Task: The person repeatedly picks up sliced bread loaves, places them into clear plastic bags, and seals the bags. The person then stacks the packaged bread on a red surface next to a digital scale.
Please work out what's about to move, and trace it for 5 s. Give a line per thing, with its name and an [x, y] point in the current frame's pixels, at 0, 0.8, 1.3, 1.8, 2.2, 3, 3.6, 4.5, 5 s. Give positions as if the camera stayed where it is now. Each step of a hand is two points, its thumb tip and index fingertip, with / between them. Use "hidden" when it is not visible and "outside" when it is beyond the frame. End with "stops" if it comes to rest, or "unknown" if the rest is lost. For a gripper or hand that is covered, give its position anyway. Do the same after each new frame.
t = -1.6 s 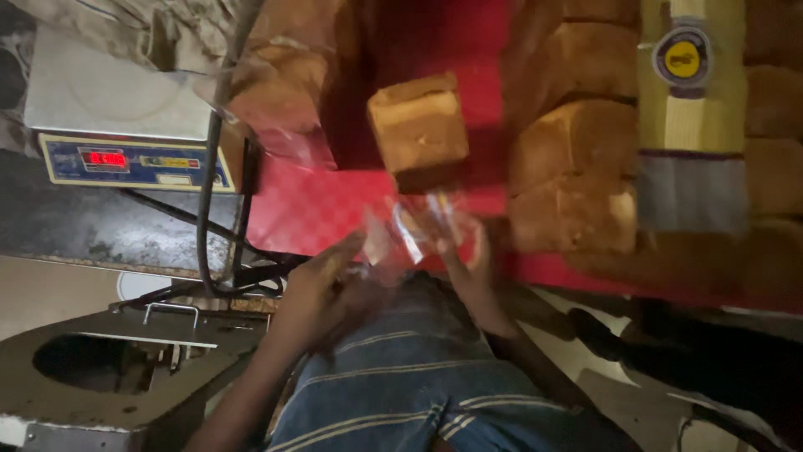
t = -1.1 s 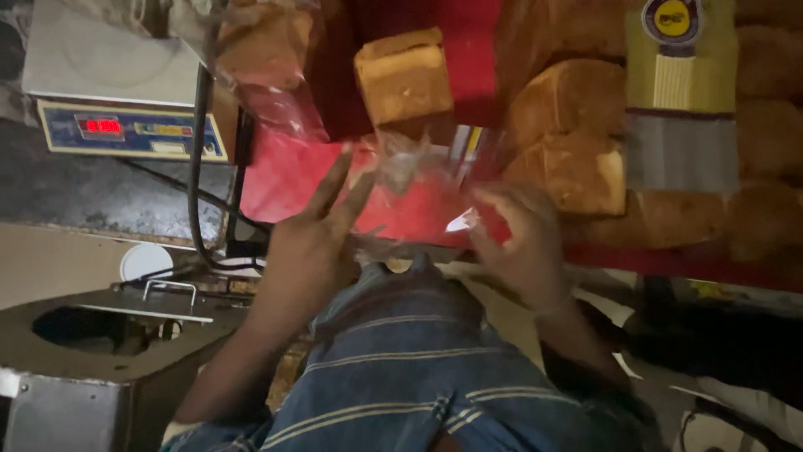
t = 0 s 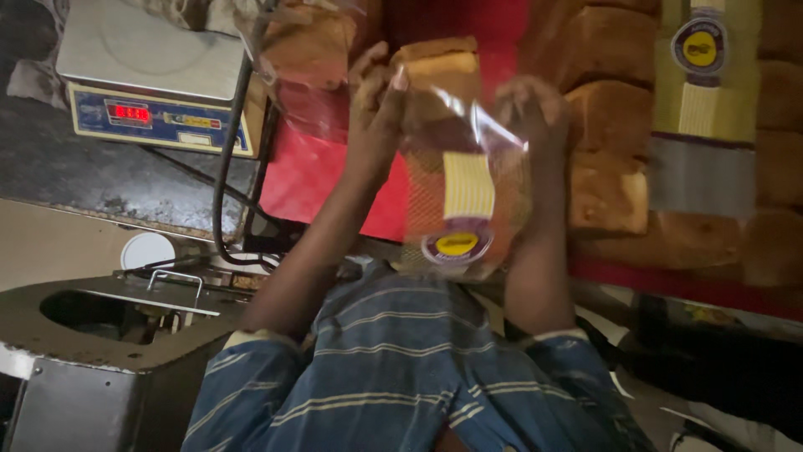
printed clear plastic bread bag: [462, 188] [463, 142] [460, 154] [462, 162] [463, 157] [471, 119] [468, 114] [446, 95] [454, 84]
left hand: [398, 77]/[404, 73] [392, 52]/[392, 59] [417, 36]/[422, 47] [443, 53]/[441, 42] [432, 56]/[439, 45] [380, 57]/[387, 74] [383, 51]/[392, 52] [380, 61]/[393, 69] [379, 70]/[391, 80]
right hand: [515, 89]/[503, 96] [491, 65]/[490, 70] [491, 66]/[489, 67] [492, 72]/[491, 74] [496, 60]/[494, 67] [489, 63]/[482, 64] [498, 72]/[487, 68] [521, 57]/[506, 46] [521, 27]/[493, 18]

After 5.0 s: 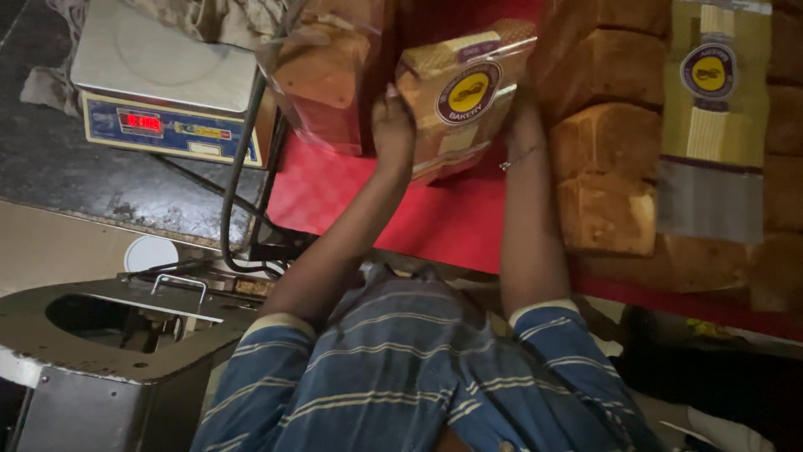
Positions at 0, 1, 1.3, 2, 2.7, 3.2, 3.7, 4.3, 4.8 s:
sliced bread loaf: [449, 107] [455, 123] stops
printed clear plastic bread bag: [464, 100] [449, 107] [452, 114] [461, 129] [455, 141] [432, 133] [407, 99] [357, 175] [707, 135]
left hand: [390, 86]/[401, 95] [401, 109]/[406, 114] [412, 123]/[424, 131] [426, 157]/[428, 138] [409, 150]/[416, 146] [412, 119]/[414, 90] [361, 15]/outside [355, 131]/[377, 103] [481, 179]/[475, 106]
right hand: [533, 47]/[505, 36] [504, 81]/[486, 82] [510, 101]/[494, 100] [511, 150]/[500, 149] [502, 165]/[495, 156] [514, 139]/[511, 138] [554, 140]/[544, 127] [549, 167]/[580, 136] [749, 159]/[768, 130]

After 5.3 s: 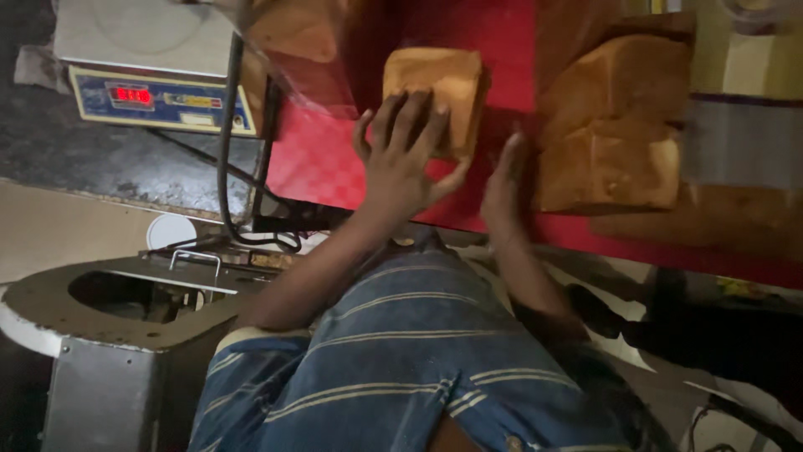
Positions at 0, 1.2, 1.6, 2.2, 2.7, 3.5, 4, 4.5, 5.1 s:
sliced bread loaf: [433, 103] [428, 143] [429, 156] [434, 141] [436, 130] [423, 146] [422, 119] [428, 125] [446, 141]
left hand: [464, 159]/[440, 106] [398, 166]/[343, 125] [402, 178]/[345, 135] [406, 161]/[346, 120] [405, 160]/[353, 118] [390, 155]/[359, 110] [458, 183]/[441, 116] [449, 202]/[437, 144] [572, 218]/[594, 113]
right hand: [516, 137]/[516, 123] [444, 149]/[496, 103] [451, 174]/[505, 122] [475, 150]/[513, 117] [463, 163]/[515, 130] [472, 167]/[492, 155] [580, 173]/[576, 149] [764, 3]/outside [734, 154]/[699, 146]

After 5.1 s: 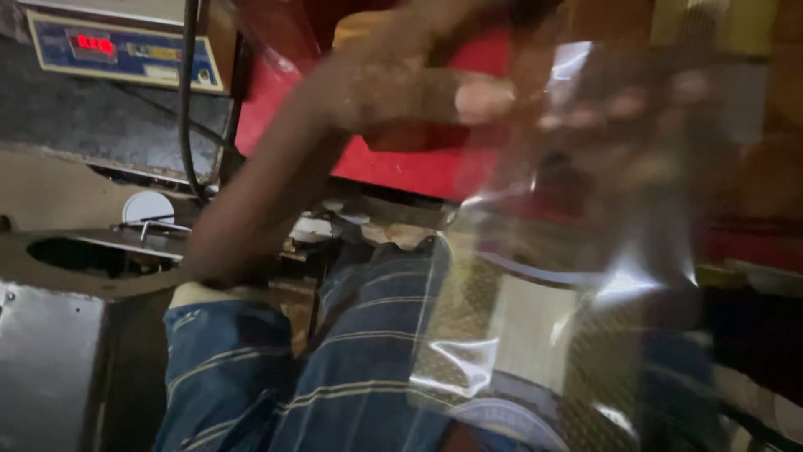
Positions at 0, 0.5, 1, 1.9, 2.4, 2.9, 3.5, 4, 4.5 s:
sliced bread loaf: [383, 75] [383, 75] [383, 75] [383, 75] [383, 75] [383, 75] [383, 75] [410, 91] [434, 158]
printed clear plastic bread bag: [552, 295] [472, 307] [449, 278] [418, 268] [431, 116] [413, 73] [409, 89] [419, 95] [436, 156]
left hand: [484, 114]/[522, 32] [380, 176]/[381, 172] [398, 275]/[360, 206] [345, 181]/[352, 187] [337, 43]/[339, 19] [333, 31]/[342, 31] [367, 82]/[354, 74] [367, 145]/[371, 116] [378, 196]/[380, 186]
right hand: [667, 92]/[636, 85] [557, 174]/[518, 124] [443, 217]/[425, 174] [476, 196]/[462, 200] [492, 51]/[478, 52] [477, 32]/[466, 25] [461, 59]/[458, 72] [448, 162]/[452, 164] [446, 216]/[453, 214]

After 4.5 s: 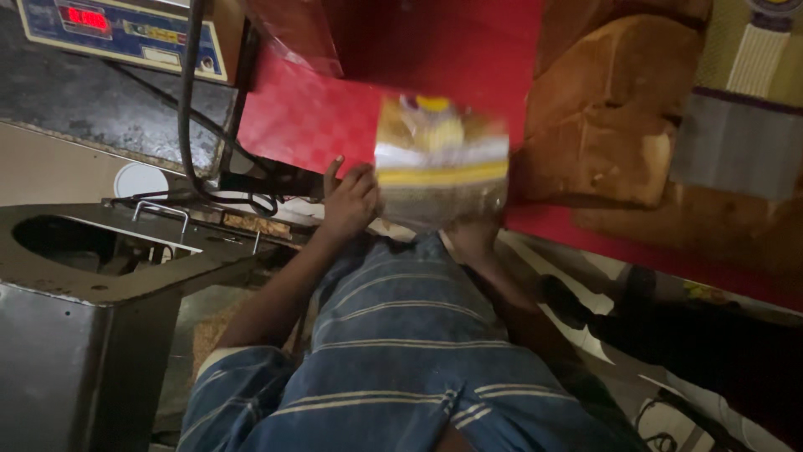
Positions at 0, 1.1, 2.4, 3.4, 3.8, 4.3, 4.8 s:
sliced bread loaf: [439, 169] [243, 146] [272, 57] stops
printed clear plastic bread bag: [440, 161] [299, 154] [267, 57] stops
sliced bread loaf with pale patch: [596, 158] hidden [570, 144] [569, 154] [506, 117] stops
printed clear plastic bread bag: hidden hidden [748, 97] [623, 34] [320, 129] [438, 233] [470, 187]
left hand: [379, 196]/[381, 186] [332, 293]/[347, 239] [708, 172]/[718, 140] outside [252, 145]/[244, 145] [370, 237]/[365, 221] [436, 258]/[443, 196]
right hand: [444, 219]/[452, 218] outside [500, 221]/[563, 206] [489, 183]/[572, 195] [442, 177]/[522, 173] [477, 245]/[478, 247] [444, 268]/[458, 249]

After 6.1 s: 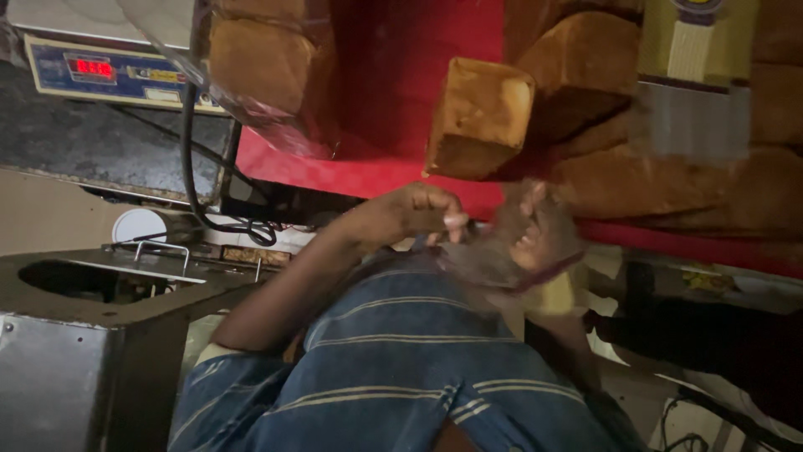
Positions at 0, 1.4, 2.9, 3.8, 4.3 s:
printed clear plastic bread bag: [508, 264] [481, 123] [475, 127] [472, 123] [476, 114]
left hand: [462, 215]/[469, 226] [429, 69]/[436, 60] [421, 56]/[445, 55] [419, 61]/[437, 71] [418, 154]/[422, 117]
right hand: [537, 185]/[527, 209] [543, 113]/[547, 103] [542, 119]/[533, 113] [530, 121]/[528, 110] [483, 143]/[485, 134]

